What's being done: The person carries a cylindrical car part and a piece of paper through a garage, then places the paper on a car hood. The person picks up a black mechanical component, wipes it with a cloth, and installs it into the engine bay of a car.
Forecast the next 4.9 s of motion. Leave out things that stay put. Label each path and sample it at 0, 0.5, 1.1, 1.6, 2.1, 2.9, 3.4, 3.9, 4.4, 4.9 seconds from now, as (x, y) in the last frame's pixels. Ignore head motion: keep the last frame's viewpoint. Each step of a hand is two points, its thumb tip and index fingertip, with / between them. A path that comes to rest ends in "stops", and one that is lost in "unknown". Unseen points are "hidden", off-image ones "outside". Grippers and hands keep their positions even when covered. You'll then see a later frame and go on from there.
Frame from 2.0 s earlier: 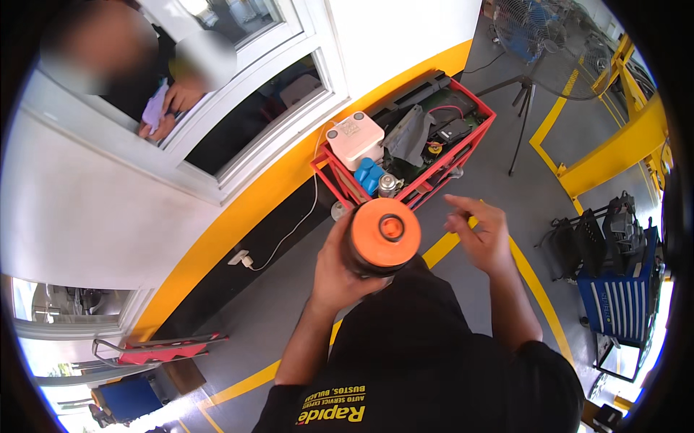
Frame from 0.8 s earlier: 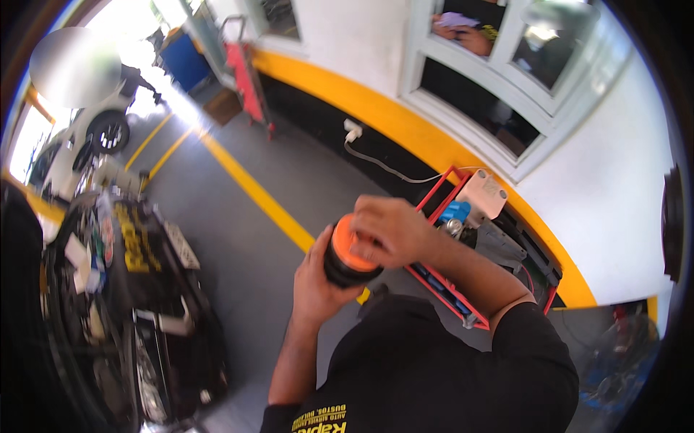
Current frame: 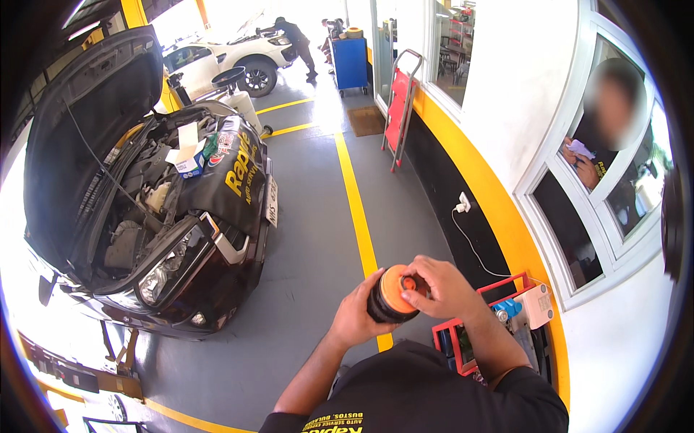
black cylindrical fuel filter with orange top: (395, 294) (357, 314) (348, 305) (319, 260) (249, 205) (185, 208) (183, 206) (166, 255) (150, 363) (130, 425)
open blue and white cardboard box: (189, 153) (189, 153) (189, 153) (189, 153) (189, 153) (189, 153) (190, 156) (192, 150) (196, 155) (104, 354)
green cloth: (210, 144) (210, 144) (210, 144) (210, 144) (210, 144) (216, 128) hidden hidden hidden hidden
left hand: (399, 321)/(382, 268) (362, 344)/(337, 291) (348, 335)/(334, 278) (323, 286)/(311, 242) (257, 219)/(234, 197) (194, 204)/(172, 216) (197, 200)/(170, 215) (180, 250)/(155, 265) (159, 357)/(143, 373) (137, 419)/outside

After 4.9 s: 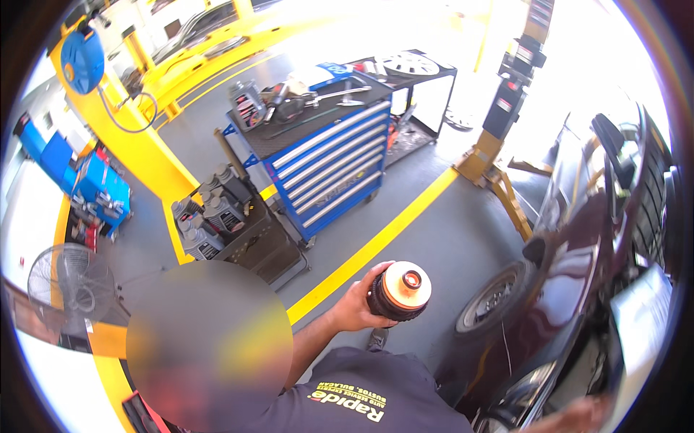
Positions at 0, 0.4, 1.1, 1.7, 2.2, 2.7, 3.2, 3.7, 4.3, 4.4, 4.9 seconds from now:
black cylindrical fuel filter with orange top: (400, 291) (312, 202) (326, 134) outside hidden hidden hidden hidden hidden hidden hidden
open blue and white cardboard box: (509, 340) (318, 77) (296, 70) hidden hidden hidden hidden hidden hidden hidden hidden
left hand: (396, 323)/(394, 262) (320, 222)/(299, 190) (319, 147)/(326, 123) outside unknown

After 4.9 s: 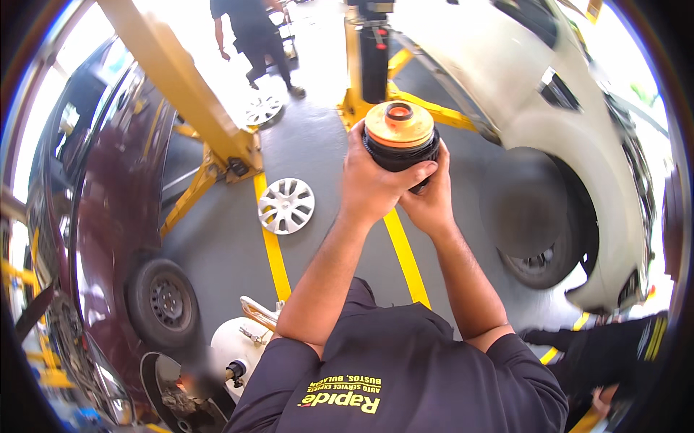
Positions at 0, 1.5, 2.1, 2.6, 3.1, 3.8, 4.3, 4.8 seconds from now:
black cylindrical fuel filter with orange top: (400, 141) (288, 54) (255, 26) (238, 27) (207, 28) (199, 32) (215, 17) (224, 9)
left hand: (428, 167)/(377, 123) (275, 26)/(264, 22) (265, 25)/(251, 26) (247, 25)/(237, 26) (214, 27)/(207, 29) (201, 31)/(197, 32) (215, 18)/(216, 17) (224, 10)/(223, 9)
right hand: (388, 180)/(429, 133) (295, 75)/(296, 77) outside unknown

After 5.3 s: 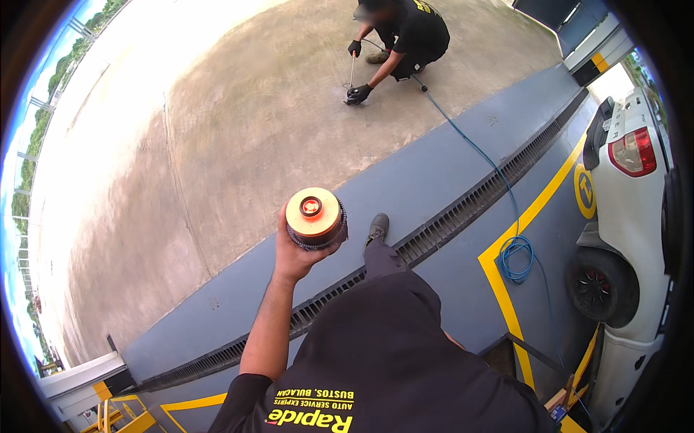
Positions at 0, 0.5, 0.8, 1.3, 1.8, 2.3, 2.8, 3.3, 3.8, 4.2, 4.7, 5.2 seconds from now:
black cylindrical fuel filter with orange top: (316, 219) (300, 138) (308, 90) (303, 62) (319, 65) (320, 66) (327, 64) (337, 60) (336, 61) (338, 62) stops
left hand: (337, 247)/(296, 198) (317, 152)/(284, 129) (317, 100)/(295, 84) (310, 70)/(294, 57) (322, 73)/(312, 59) (323, 74)/(312, 61) (329, 73)/(320, 58) (337, 70)/(330, 53) (336, 71)/(330, 54) (338, 72)/(332, 55) stops
right hand: (429, 319)/(435, 314) (451, 109)/(451, 108) (442, 183)/(445, 187) (425, 126)/(427, 130) (422, 144)/(425, 148) (426, 142)/(428, 146) (428, 155)/(430, 159) (427, 159)/(429, 164) (428, 155)/(430, 160) (427, 157)/(429, 162) (426, 153)/(428, 158) (418, 162)/(423, 167)

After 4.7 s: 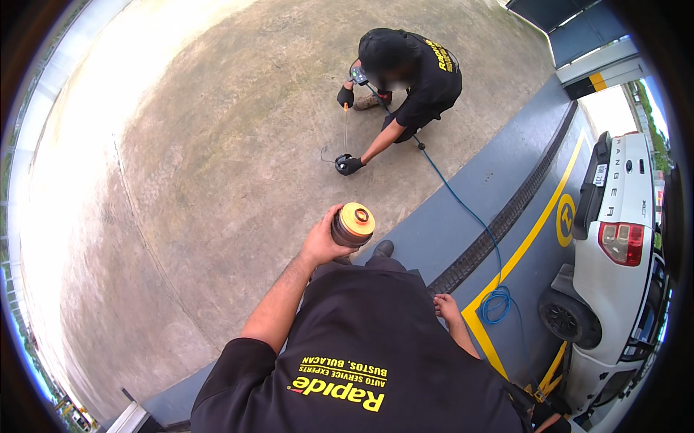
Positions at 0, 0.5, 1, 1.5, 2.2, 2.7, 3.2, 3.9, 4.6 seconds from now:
black cylindrical fuel filter with orange top: (354, 225) (350, 228) (394, 246) (362, 357) (376, 432) (425, 386) (418, 393) (431, 379) outside
black filter housing cap with wire: (345, 165) (345, 165) (345, 165) (345, 165) (345, 165) (345, 165) outside outside outside
left hand: (355, 249)/(341, 204) (351, 250)/(343, 206) (374, 260)/(410, 231) (338, 365)/(380, 349) (351, 431)/(401, 428) (402, 400)/(442, 372) (406, 406)/(430, 376) (432, 384)/(454, 362) outside
right hand: (434, 298)/(435, 296) (425, 301)/(428, 301) (360, 332)/(356, 334) (289, 363)/(287, 360) (302, 379)/(305, 377) (461, 429)/(476, 421) outside/(512, 416) outside/(501, 427) outside

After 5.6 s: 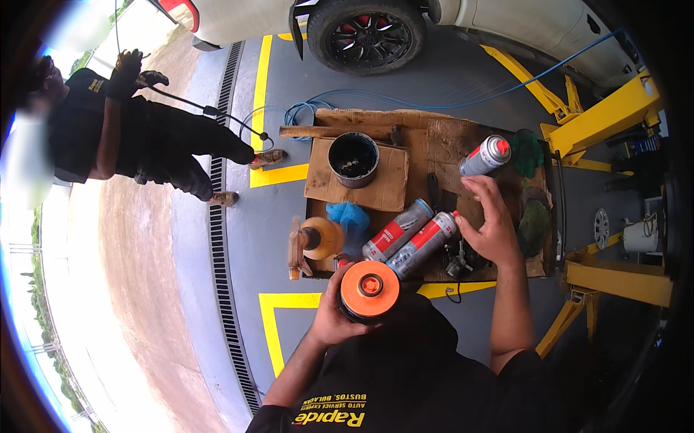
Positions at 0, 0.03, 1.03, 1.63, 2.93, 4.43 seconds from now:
black cylindrical fuel filter with orange top: (369, 291) (367, 293) (303, 306) (406, 295) (420, 307) (433, 294)
left hand: (380, 326)/(354, 264) (379, 327)/(351, 267) (318, 332)/(287, 284) (386, 329)/(389, 259) (393, 325)/(424, 276) (413, 318)/(434, 256)
right hand: (463, 220)/(466, 180) (455, 207)/(448, 171) (401, 158)/(370, 143) (462, 351)/(447, 312) (459, 360)/(429, 319) (456, 352)/(434, 327)

